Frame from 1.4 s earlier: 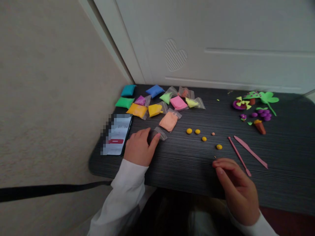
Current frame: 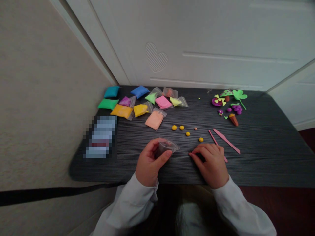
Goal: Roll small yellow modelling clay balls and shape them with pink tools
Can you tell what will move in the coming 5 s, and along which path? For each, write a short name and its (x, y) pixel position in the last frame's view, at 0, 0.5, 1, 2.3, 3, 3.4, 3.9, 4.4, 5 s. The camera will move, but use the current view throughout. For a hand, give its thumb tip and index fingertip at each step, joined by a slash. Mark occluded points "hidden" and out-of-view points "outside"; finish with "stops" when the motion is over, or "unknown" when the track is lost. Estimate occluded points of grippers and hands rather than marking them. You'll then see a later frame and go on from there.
bag of dark brown clay: (166, 148) (186, 168) (192, 189) (187, 188) (186, 187) (186, 187) (189, 188) (193, 189) (190, 190)
pink plastic clay knife: (227, 141) (227, 141) (227, 141) (233, 135) (214, 204) (209, 213) (211, 221) (230, 229) (216, 191)
left hand: (170, 151)/(166, 142) (184, 175)/(185, 157) (197, 201)/(200, 180) (205, 203)/(199, 185) (202, 199)/(197, 186) (201, 195)/(191, 184) (201, 200)/(193, 185) (200, 196)/(196, 186) (192, 185)/(192, 182)
right hand: (192, 153)/(192, 154) (201, 175)/(200, 157) (212, 192)/(207, 189) (235, 139)/(234, 138) (208, 196)/(197, 187) (205, 199)/(199, 205) (200, 202)/(198, 199) (223, 219)/(209, 207) (224, 193)/(218, 189)

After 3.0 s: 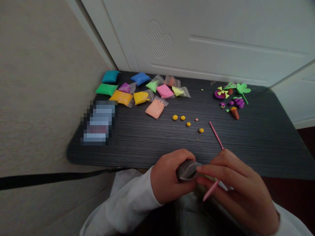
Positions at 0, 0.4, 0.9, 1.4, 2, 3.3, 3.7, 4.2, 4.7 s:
bag of dark brown clay: (188, 171) (187, 171) (189, 172) (193, 174) (190, 175) (188, 180) (189, 187) (188, 187) (179, 159)
pink plastic clay knife: (214, 187) (208, 195) (211, 201) (229, 208) (216, 175) (213, 173) (215, 182) (222, 185) (219, 165)
left hand: (201, 183)/(196, 172) (200, 180)/(191, 170) (199, 185)/(193, 171) (198, 182)/(195, 173) (192, 171)/(192, 168) (199, 224)/(206, 167) outside/(209, 182) outside/(210, 186) (196, 176)/(185, 143)
right hand: (208, 181)/(199, 171) (204, 183)/(199, 187) (200, 185)/(198, 182) (223, 199)/(209, 189) (225, 177)/(219, 173) (227, 175)/(217, 177) (234, 179)/(215, 182) (244, 181)/(226, 191) (235, 182)/(221, 168)

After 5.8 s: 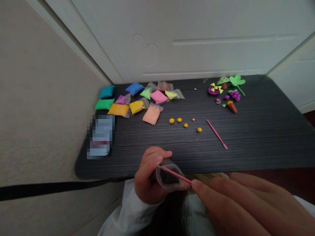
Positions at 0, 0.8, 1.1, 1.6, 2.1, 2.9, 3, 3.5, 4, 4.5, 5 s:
bag of dark brown clay: (169, 176) (184, 168) (187, 165) (184, 163) (187, 168) (197, 192) (198, 198) (197, 198) (197, 190) (197, 179) (179, 160)
pink plastic clay knife: (186, 180) (194, 176) (199, 172) (207, 164) (199, 168) (224, 193) (223, 198) (216, 199) (205, 194) (215, 178) (201, 162)
left hand: (187, 184)/(166, 157) (192, 178)/(186, 156) (199, 181)/(191, 154) (200, 187)/(191, 149) (206, 195)/(198, 155) outside/(216, 173) outside/(218, 175) outside/(219, 180) (207, 223)/(210, 172) (212, 204)/(205, 157) (189, 164)/(176, 146)
right hand: (228, 198)/(194, 188) (218, 186)/(205, 189) (211, 174)/(207, 177) (223, 163)/(211, 163) (207, 168)/(215, 172) (234, 190)/(233, 189) (233, 191)/(231, 188) (229, 195)/(226, 190) (219, 190)/(221, 189) (222, 176)/(224, 176) (241, 183)/(213, 165)

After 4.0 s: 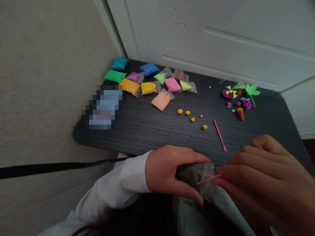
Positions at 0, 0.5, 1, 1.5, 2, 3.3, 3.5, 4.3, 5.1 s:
bag of dark brown clay: (197, 177) (201, 167) (186, 146) (186, 150) (179, 132) (197, 151) (195, 152) (196, 156) (198, 153)
pink plastic clay knife: (215, 178) (223, 167) (212, 152) (195, 155) (244, 133) (247, 130) stops
left hand: (202, 206)/(212, 164) (210, 191)/(214, 148) (193, 153)/(188, 132) (194, 158)/(192, 133) (182, 142)/(182, 121) (198, 157)/(203, 146) (197, 155)/(204, 146) (191, 156)/(200, 150) (193, 155)/(203, 159)
right hand: (223, 179)/(222, 181) (226, 169)/(226, 170) (247, 177)/(223, 156) (218, 190)/(195, 166) (247, 141)/(245, 137) (217, 159)/(216, 157) (215, 159)/(212, 155) (216, 162)/(209, 156) (206, 160)/(202, 155)

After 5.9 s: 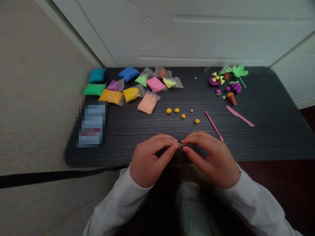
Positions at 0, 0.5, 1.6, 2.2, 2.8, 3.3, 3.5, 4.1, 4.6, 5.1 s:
bag of dark brown clay: (178, 150) (178, 153) (126, 120) stops
left hand: (176, 148)/(181, 147) (177, 150)/(181, 151) (130, 117)/(113, 110) (161, 135)/(158, 120) (186, 151)/(194, 137) (194, 148)/(202, 140) (195, 151)/(203, 142) (204, 148)/(212, 145) (194, 146)/(213, 142) (200, 156)/(213, 150)
right hand: (187, 149)/(182, 145) (188, 152)/(183, 148) (187, 135)/(183, 134) (202, 135)/(201, 134) (210, 148)/(212, 137) (217, 139)/(217, 133) (215, 138)/(213, 133) (211, 143)/(208, 132) (208, 142)/(205, 136) (217, 152)/(212, 145)

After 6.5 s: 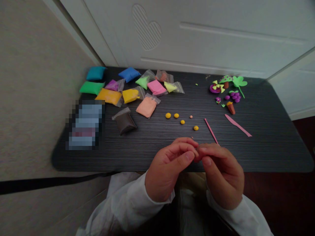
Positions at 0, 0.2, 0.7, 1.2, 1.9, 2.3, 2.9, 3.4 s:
left hand: (194, 154)/(200, 158) (194, 153)/(197, 156) (197, 160)/(200, 159) (196, 156)/(197, 159) (194, 154)/(196, 158) (193, 154)/(196, 159) (187, 150)/(188, 152) (185, 151)/(187, 152)
right hand: (205, 161)/(202, 153) (206, 160)/(204, 153) (201, 166)/(198, 158) (199, 164)/(195, 157) (202, 159)/(198, 153) (199, 160)/(199, 157) (222, 162)/(218, 165) (226, 162)/(225, 166)

